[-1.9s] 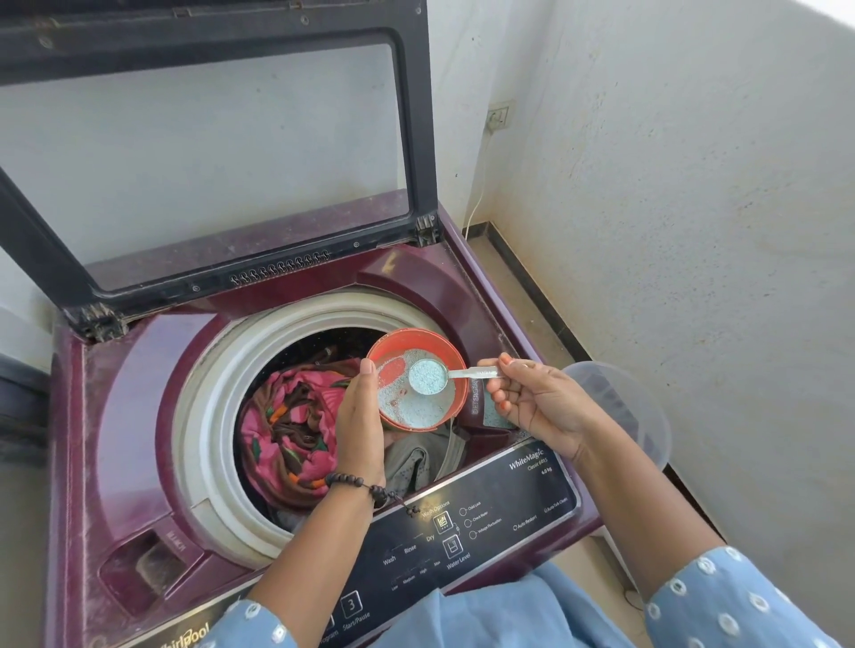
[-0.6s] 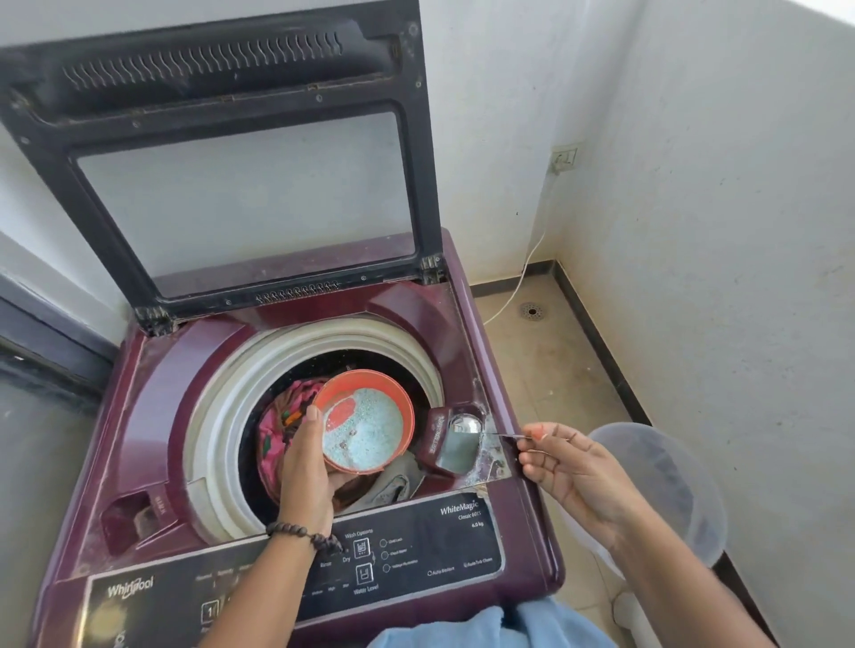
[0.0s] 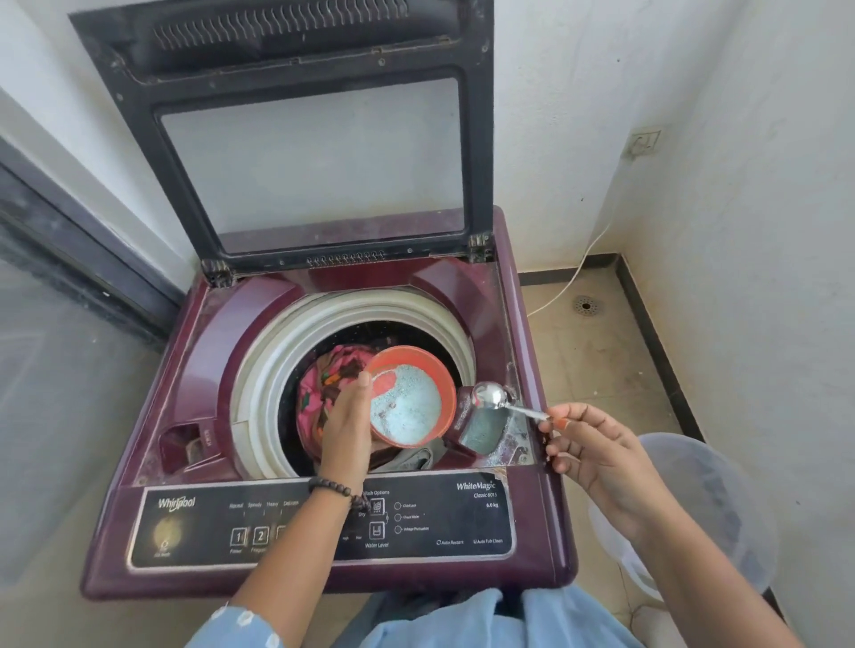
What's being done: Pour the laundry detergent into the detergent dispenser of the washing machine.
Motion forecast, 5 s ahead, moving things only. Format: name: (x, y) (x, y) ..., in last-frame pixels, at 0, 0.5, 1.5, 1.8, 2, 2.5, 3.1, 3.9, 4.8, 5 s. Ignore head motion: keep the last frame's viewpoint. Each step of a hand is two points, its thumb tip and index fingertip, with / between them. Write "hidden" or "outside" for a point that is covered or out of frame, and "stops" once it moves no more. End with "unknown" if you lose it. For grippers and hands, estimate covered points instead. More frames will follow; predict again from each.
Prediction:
orange-rimmed detergent bowl: (407, 397) (402, 403) (386, 388) (392, 391) (404, 404) (391, 392) (392, 396) (399, 395) (394, 389) (395, 388)
metal measuring spoon: (513, 406) (437, 397) (421, 405) (430, 398) (448, 397) (496, 400) (510, 428) (515, 409) (512, 409) (504, 424)
left hand: (367, 364)/(381, 366) (361, 371)/(375, 370) (345, 370)/(362, 372) (344, 369)/(350, 363) (362, 375)/(377, 374) (346, 372)/(356, 372) (345, 377)/(363, 375) (355, 372)/(365, 366) (349, 371)/(357, 361) (349, 368)/(357, 361)
right hand: (554, 427)/(548, 417) (473, 415)/(459, 402) (457, 404)/(443, 415) (477, 383)/(458, 395) (491, 385)/(480, 398) (541, 394)/(538, 407) (556, 416)/(539, 426) (560, 404)/(542, 408) (556, 404)/(537, 410) (548, 410)/(530, 419)

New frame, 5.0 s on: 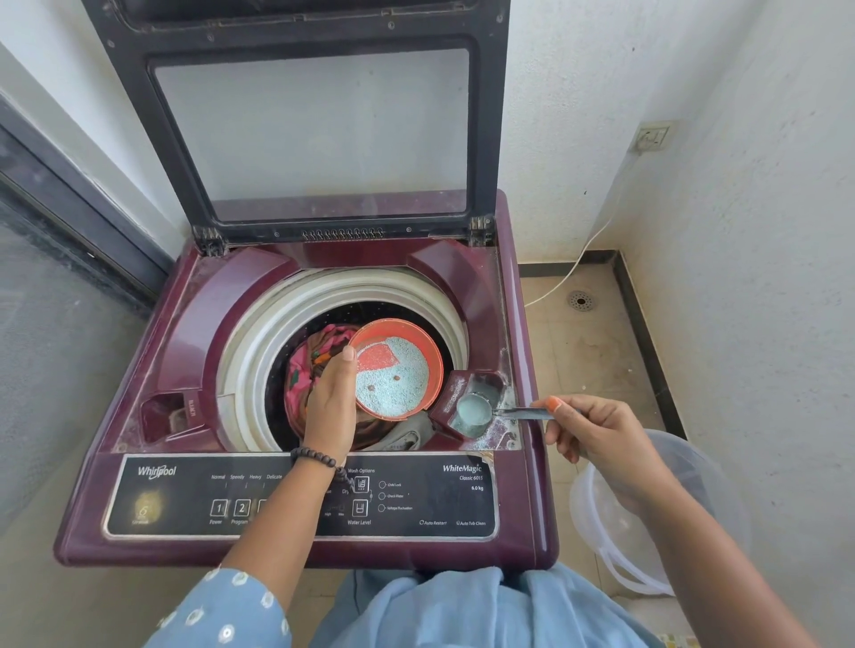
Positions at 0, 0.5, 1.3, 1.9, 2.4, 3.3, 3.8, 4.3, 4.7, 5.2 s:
orange-rimmed detergent bowl: (394, 370) (391, 367) (388, 367) (387, 366) (391, 370) (396, 372) (386, 363) (416, 367) (423, 366) (418, 373)
metal measuring spoon: (505, 413) (503, 406) (507, 390) (503, 391) (489, 383) (429, 377) (448, 370) stops
left hand: (348, 346)/(356, 340) (346, 339)/(364, 343) (344, 341)/(355, 339) (340, 337)/(355, 336) (346, 342)/(357, 339) (349, 345)/(384, 357) (334, 337)/(365, 344) (370, 337)/(383, 346) (379, 348)/(384, 352) (378, 351)/(384, 355)
right hand: (552, 401)/(532, 409) (551, 399)/(531, 404) (553, 392)/(534, 391) (550, 395)/(533, 391) (542, 378)/(519, 381) (477, 372)/(453, 376) (401, 421)/(438, 327) (407, 428)/(440, 330) (423, 424)/(452, 337) (415, 427)/(448, 339)

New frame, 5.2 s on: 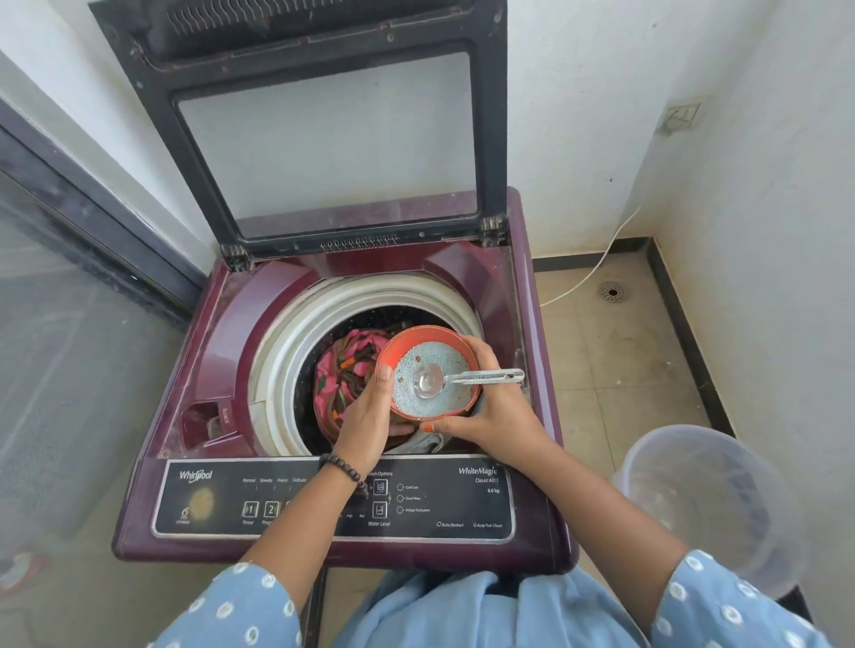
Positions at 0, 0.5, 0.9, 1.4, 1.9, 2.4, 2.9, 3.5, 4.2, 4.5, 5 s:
orange-rimmed detergent bowl: (429, 375) (431, 375) (446, 370) (442, 381) (495, 408) (624, 476) outside outside hidden hidden hidden
left hand: (389, 357)/(400, 359) (387, 364)/(396, 340) (384, 348)/(410, 324) (377, 339)/(423, 317) (434, 340)/(474, 328) (537, 396)/(556, 386) outside outside unknown
right hand: (427, 426)/(454, 343) (411, 438)/(466, 330) (419, 424)/(491, 330) (408, 424)/(501, 345) (456, 441)/(564, 379) (563, 507)/(713, 440) outside outside unknown

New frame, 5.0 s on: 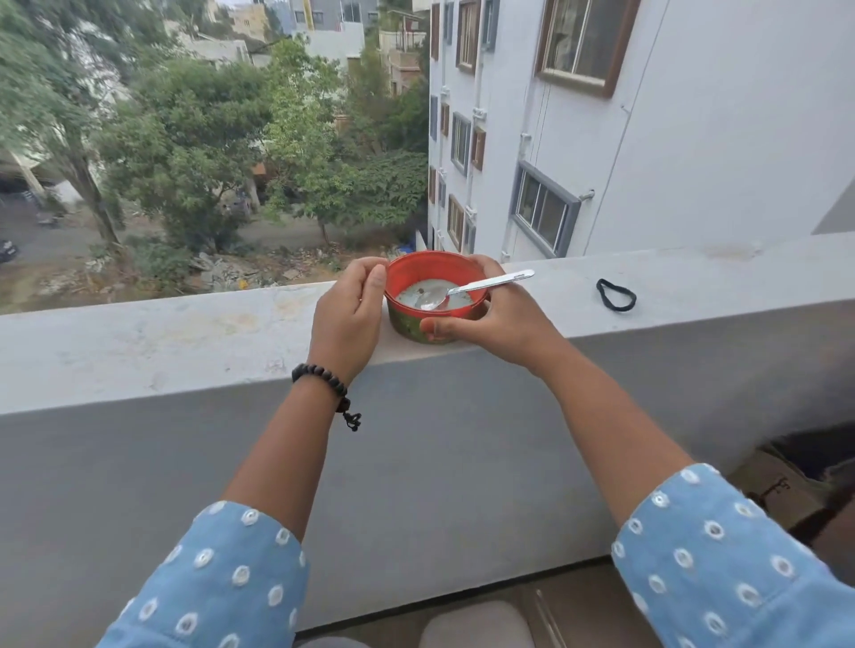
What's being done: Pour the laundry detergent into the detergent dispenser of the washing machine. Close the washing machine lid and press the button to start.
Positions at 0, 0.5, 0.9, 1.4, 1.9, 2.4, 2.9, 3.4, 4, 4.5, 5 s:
left hand: (374, 268)/(390, 270) (377, 265)/(384, 256) (381, 260)/(388, 256) (398, 270)/(370, 246) (441, 384)/(372, 321) (503, 607)/(425, 528) outside outside unknown
right hand: (422, 327)/(448, 259) (462, 280)/(509, 233) (521, 260)/(547, 237) (508, 269)/(560, 218) (495, 361)/(542, 280) (539, 552)/(558, 463) outside/(485, 624) outside unknown

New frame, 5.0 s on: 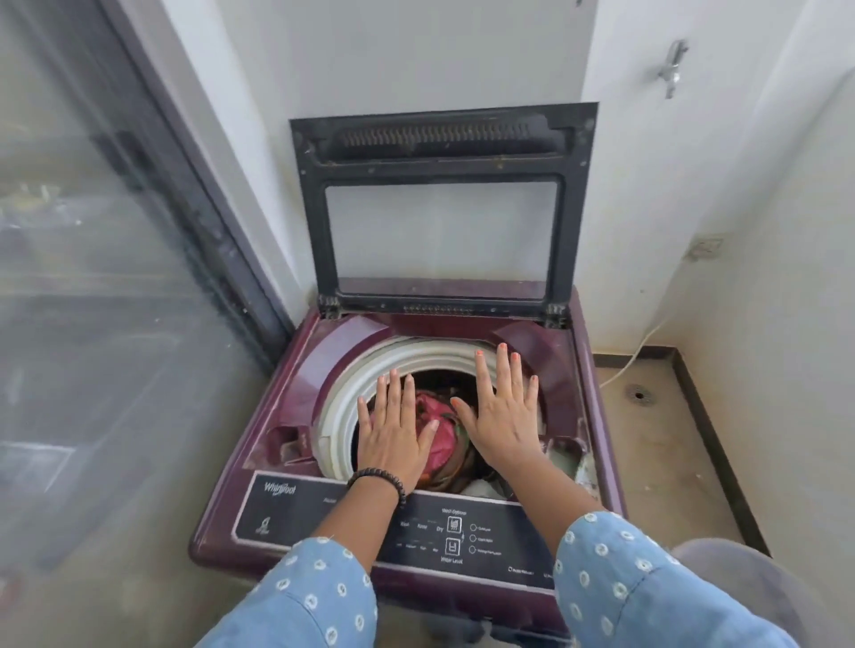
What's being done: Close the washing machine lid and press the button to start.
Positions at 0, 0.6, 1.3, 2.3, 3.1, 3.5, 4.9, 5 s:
washing machine lid with glass window: (441, 240) (441, 240) (441, 240) (427, 228) (426, 234) (428, 246) (424, 328) (423, 333)
left hand: (435, 417)/(403, 373) (396, 371)/(366, 333) (407, 175)/(392, 128) (402, 174)/(391, 111) (397, 193)/(379, 123) (386, 204)/(365, 138) (383, 386)/(353, 357) (382, 399)/(354, 370)
right hand: (455, 396)/(482, 349) (417, 356)/(444, 312) (422, 175)/(445, 127) (426, 151)/(453, 96) (422, 169)/(448, 115) (414, 189)/(442, 143) (420, 388)/(439, 369) (420, 402)/(438, 383)

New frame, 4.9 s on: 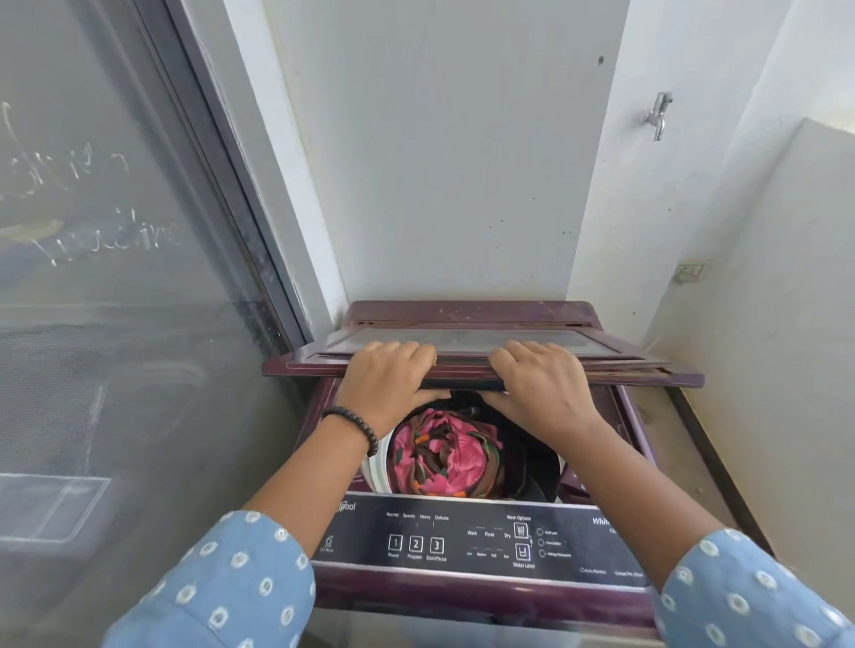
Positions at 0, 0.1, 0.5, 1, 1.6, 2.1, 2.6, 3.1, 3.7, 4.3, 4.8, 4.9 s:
washing machine lid with glass window: (470, 343) (469, 348) (471, 370) (470, 386) (471, 390) (472, 398) stops
left hand: (449, 396)/(419, 368) (447, 408)/(420, 382) (445, 470)/(424, 436) (421, 442)/(434, 465) (410, 449)/(434, 470) (388, 457)/(421, 474) (376, 469)/(414, 472) (372, 462)/(413, 468) (388, 470)/(426, 486) stops
right hand: (483, 397)/(505, 377) (484, 410)/(504, 390) (478, 452)/(489, 428) (485, 456)/(502, 483) (487, 464)/(500, 490) (438, 514)/(464, 472) (391, 537)/(430, 461) (393, 538)/(429, 466) (388, 531)/(427, 466) (392, 536)/(429, 467) stops

